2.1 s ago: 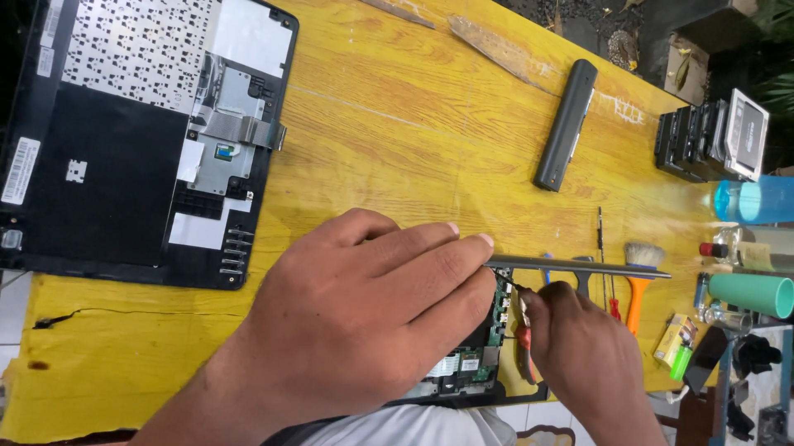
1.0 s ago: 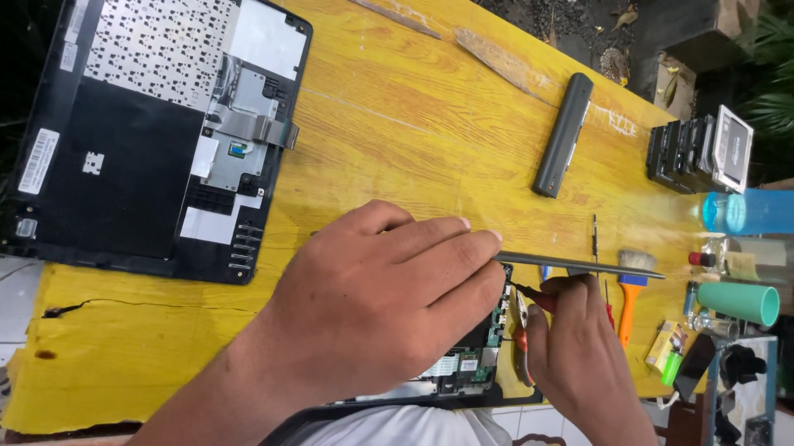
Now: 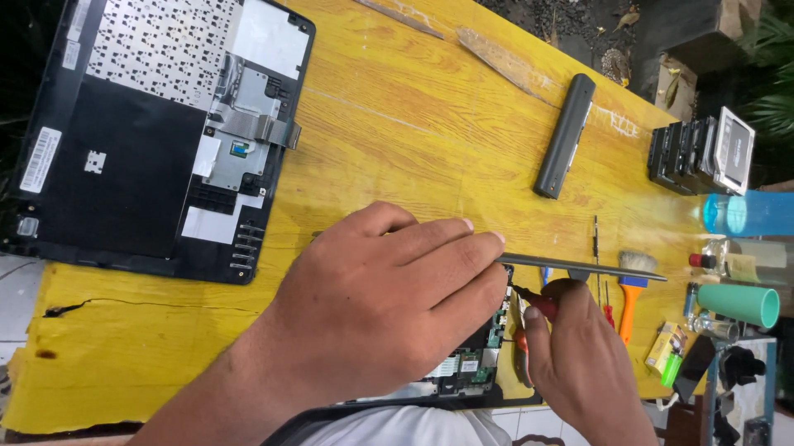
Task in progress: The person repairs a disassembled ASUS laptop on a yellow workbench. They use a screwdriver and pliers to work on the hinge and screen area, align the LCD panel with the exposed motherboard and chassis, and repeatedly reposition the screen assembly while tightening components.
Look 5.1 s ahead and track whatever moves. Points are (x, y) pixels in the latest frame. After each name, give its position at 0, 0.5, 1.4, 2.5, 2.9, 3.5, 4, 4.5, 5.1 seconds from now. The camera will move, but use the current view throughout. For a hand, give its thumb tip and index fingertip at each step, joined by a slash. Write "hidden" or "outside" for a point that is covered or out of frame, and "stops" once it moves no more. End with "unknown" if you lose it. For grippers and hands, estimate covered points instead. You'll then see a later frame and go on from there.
black ASUS laptop screen assembly: (509, 259) (508, 258) (509, 261) (510, 255) (509, 246) (520, 248) (500, 247) (496, 249) (482, 268)
short screwdriver with red and black handle: (536, 300) (538, 299) (534, 292) (561, 319) (566, 326) (559, 325) (557, 327) (552, 326) (541, 306)
left hand: (496, 267)/(490, 274) (496, 269)/(490, 274) (493, 271)/(488, 280) (469, 222)/(500, 220) (473, 217)/(479, 200) (428, 203)/(430, 153) (370, 219)/(382, 198) (363, 228)/(384, 206) (349, 265)/(372, 245)
right hand: (535, 306)/(550, 313) (538, 310)/(554, 316) (540, 296)/(557, 314) (563, 330)/(573, 321) (565, 335)/(573, 325) (565, 335)/(569, 322) (560, 335)/(565, 323) (554, 338)/(560, 324) (536, 316)/(543, 302)

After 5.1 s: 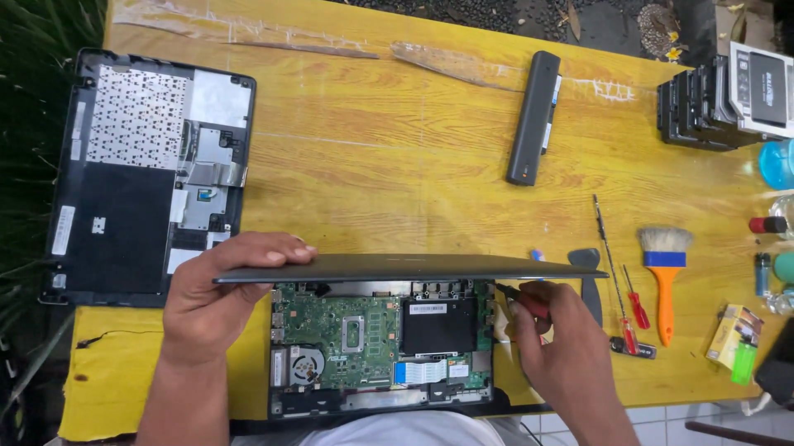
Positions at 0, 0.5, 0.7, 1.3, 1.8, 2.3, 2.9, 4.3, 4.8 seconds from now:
short screwdriver with red and black handle: (525, 300) (531, 310) (530, 307) (532, 308) (532, 309) (524, 308) (529, 319) (567, 289) (567, 289)
long screwdriver with translucent red handle: (614, 275) (614, 275) (614, 275) (614, 275) (614, 275) (614, 275) (614, 275) (614, 275) (643, 302)
left hand: (263, 279)/(280, 259) (246, 289)/(275, 275) (251, 282)/(275, 273) (251, 290)/(277, 277) (252, 283)/(279, 274) (256, 283)/(280, 272) (259, 286)/(281, 275) (268, 280)/(278, 261) (268, 275)/(274, 250)
right hand: (519, 310)/(529, 295) (523, 316)/(536, 314) (522, 315)/(539, 315) (523, 317)/(537, 316) (521, 319)/(536, 307) (514, 318)/(527, 308) (510, 315)/(525, 310) (615, 315)/(609, 303) (652, 305)/(632, 293)

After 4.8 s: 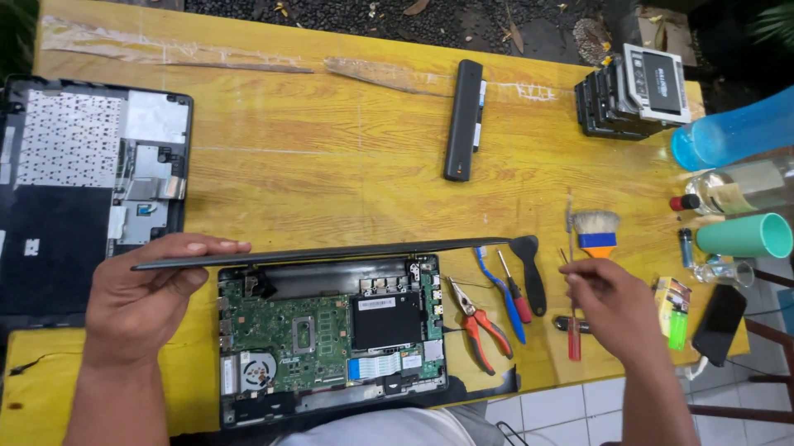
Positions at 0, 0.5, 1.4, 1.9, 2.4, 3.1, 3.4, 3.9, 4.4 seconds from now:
black ASUS laptop screen assembly: (325, 254) (331, 250) (332, 246) (333, 245) (299, 241) (306, 224) (334, 218) (351, 220) (323, 222)
long screwdriver with translucent red handle: (572, 279) (600, 346) (508, 305) (509, 294) (501, 318) (506, 309) (493, 296) (492, 290) (521, 304)
left hand: (199, 279)/(203, 254) (207, 272)/(205, 247) (207, 265)/(210, 239) (207, 264)/(210, 237) (169, 257)/(193, 228) (264, 249)/(277, 214) (286, 225)/(290, 240) (305, 240)/(311, 245) (305, 217)/(323, 226)
right hand: (579, 280)/(563, 272) (603, 366)/(599, 356) (488, 298)/(482, 292) (472, 285)/(474, 277) (465, 301)/(461, 297) (468, 297)/(470, 290) (455, 282)/(464, 284) (456, 281)/(453, 276) (480, 285)/(476, 284)

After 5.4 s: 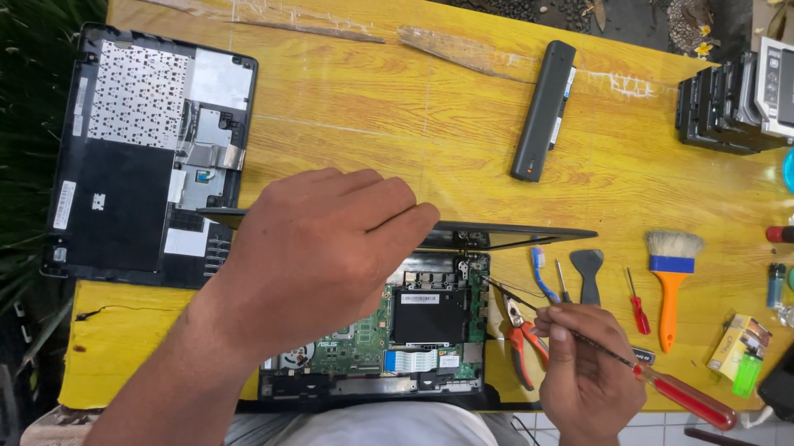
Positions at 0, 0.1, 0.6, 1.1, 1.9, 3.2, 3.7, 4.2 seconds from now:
black ASUS laptop screen assembly: (409, 230) (417, 231) (418, 230) (426, 239) (413, 229) (456, 193) (479, 199) (425, 197)
long screwdriver with translucent red handle: (608, 351) (605, 348) (585, 332) (591, 343) (590, 343) (666, 328) (555, 275) (581, 292)
left hand: (394, 229)/(427, 213) (400, 221)/(429, 218) (411, 221)/(435, 218) (440, 229)/(445, 238) (393, 209)/(422, 198) (359, 184)/(373, 152) (369, 180)/(375, 146) (304, 145)/(308, 110)
right hand: (557, 323)/(554, 314) (555, 321)/(551, 312) (542, 309)/(537, 302) (548, 318)/(544, 310) (547, 318)/(540, 310) (658, 323)/(638, 310) (552, 278)/(535, 263) (573, 296)/(550, 273)

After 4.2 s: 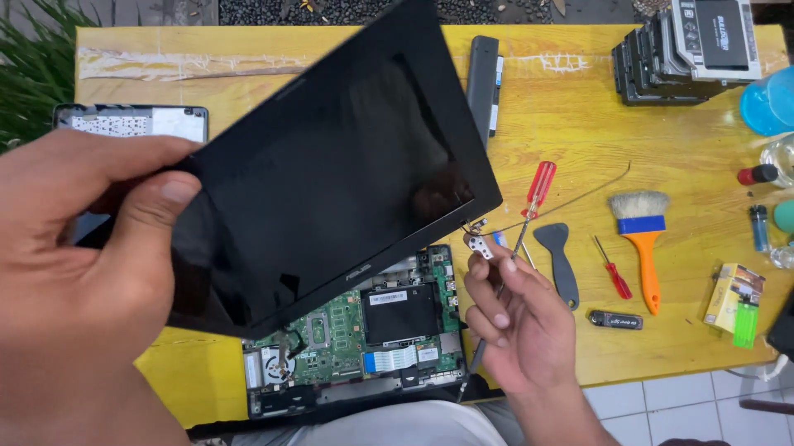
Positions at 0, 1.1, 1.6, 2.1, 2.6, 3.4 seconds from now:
black ASUS laptop screen assembly: (316, 192) (300, 194) (312, 206) (297, 227) (312, 246) (321, 272)
long screwdriver with translucent red handle: (511, 260) (511, 274) (535, 265) (521, 266) (524, 267) (602, 289)
left hand: (180, 163)/(184, 134) (184, 150)/(180, 126) (183, 167)/(182, 148) (162, 196)/(169, 183) (187, 239)/(228, 230) (276, 251)/(316, 244)
right hand: (504, 265)/(480, 247) (484, 277)/(474, 259) (499, 274)/(506, 264) (488, 278)/(482, 259) (510, 270)/(486, 251) (595, 286)/(571, 247)

